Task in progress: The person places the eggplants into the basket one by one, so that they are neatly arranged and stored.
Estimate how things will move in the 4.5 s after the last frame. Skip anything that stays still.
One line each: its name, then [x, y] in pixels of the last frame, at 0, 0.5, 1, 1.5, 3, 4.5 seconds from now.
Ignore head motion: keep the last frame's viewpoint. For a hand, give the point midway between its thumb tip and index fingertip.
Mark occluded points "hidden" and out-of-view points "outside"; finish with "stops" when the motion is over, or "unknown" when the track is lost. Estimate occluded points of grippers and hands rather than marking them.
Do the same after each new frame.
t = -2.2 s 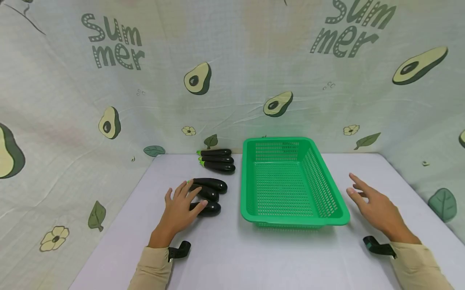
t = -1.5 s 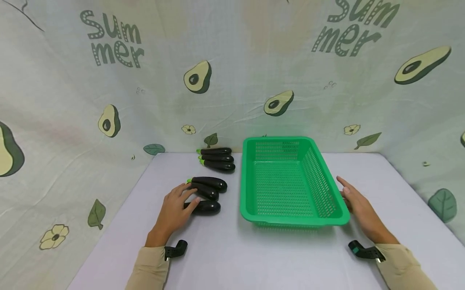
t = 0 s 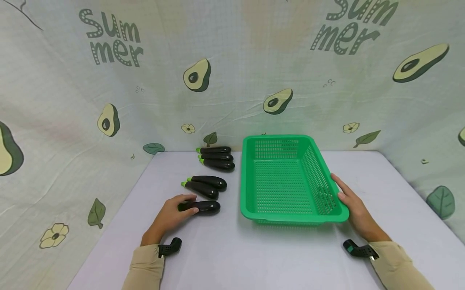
dark purple eggplant: [199, 207] [200, 207] [201, 208] [200, 204] [199, 193] [215, 167]
left hand: [196, 205] [199, 209] [200, 211] [201, 208] [198, 198] [213, 172]

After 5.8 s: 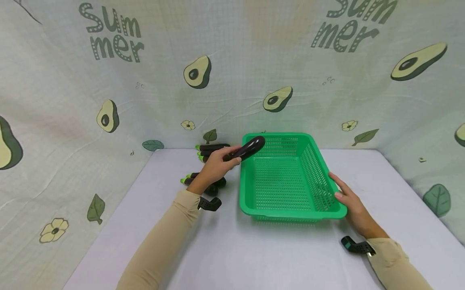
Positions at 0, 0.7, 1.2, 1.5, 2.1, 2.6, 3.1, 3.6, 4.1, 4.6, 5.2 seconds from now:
dark purple eggplant: [245, 151] [255, 148] [260, 145] [265, 146] [275, 144] [277, 144] [278, 148] [278, 154] stops
left hand: [242, 154] [250, 152] [257, 147] [261, 146] [271, 143] [276, 144] [278, 148] [277, 152] [278, 154] stops

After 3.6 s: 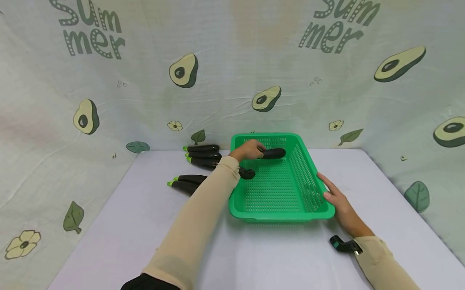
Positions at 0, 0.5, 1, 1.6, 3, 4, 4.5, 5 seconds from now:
left hand: [267, 152] [267, 154] [267, 155] [265, 156] [263, 148] [243, 145] [228, 155] [209, 165]

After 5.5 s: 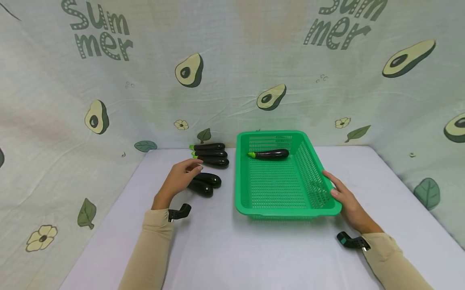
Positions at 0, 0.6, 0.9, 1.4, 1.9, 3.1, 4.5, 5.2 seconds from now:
dark purple eggplant: [198, 187] [198, 187] [198, 187] [198, 187] [196, 186] [199, 190] [202, 181] [204, 174]
left hand: [202, 165] [191, 171] [186, 172] [185, 177] [189, 183] [196, 191] [198, 185] [200, 178]

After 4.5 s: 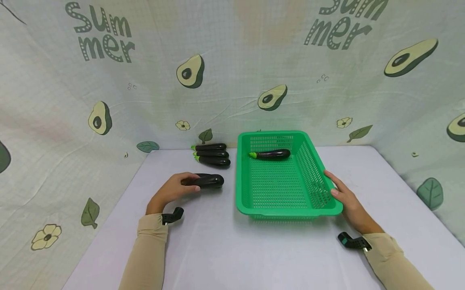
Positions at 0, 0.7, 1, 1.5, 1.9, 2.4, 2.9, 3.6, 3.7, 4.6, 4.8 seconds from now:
dark purple eggplant: [203, 181] [205, 174] [206, 170] [206, 164] [209, 163] [216, 160] [225, 155] [236, 152] [239, 152] [254, 148] [259, 146]
left hand: [199, 185] [201, 178] [203, 175] [203, 167] [206, 166] [213, 162] [223, 156] [234, 152] [236, 152] [251, 147] [255, 146]

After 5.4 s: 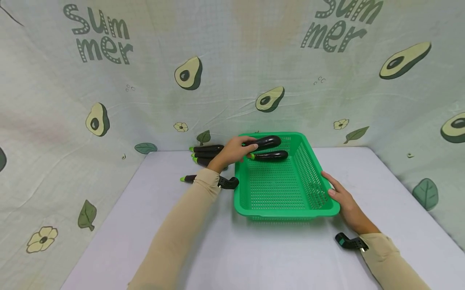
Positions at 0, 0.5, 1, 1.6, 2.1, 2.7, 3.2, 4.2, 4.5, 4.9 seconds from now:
dark purple eggplant: [261, 144] [268, 145] [273, 145] [275, 148] [276, 150] [274, 156] [272, 161] stops
left hand: [260, 143] [269, 145] [272, 146] [274, 147] [275, 152] [273, 158] [272, 161] [267, 163] stops

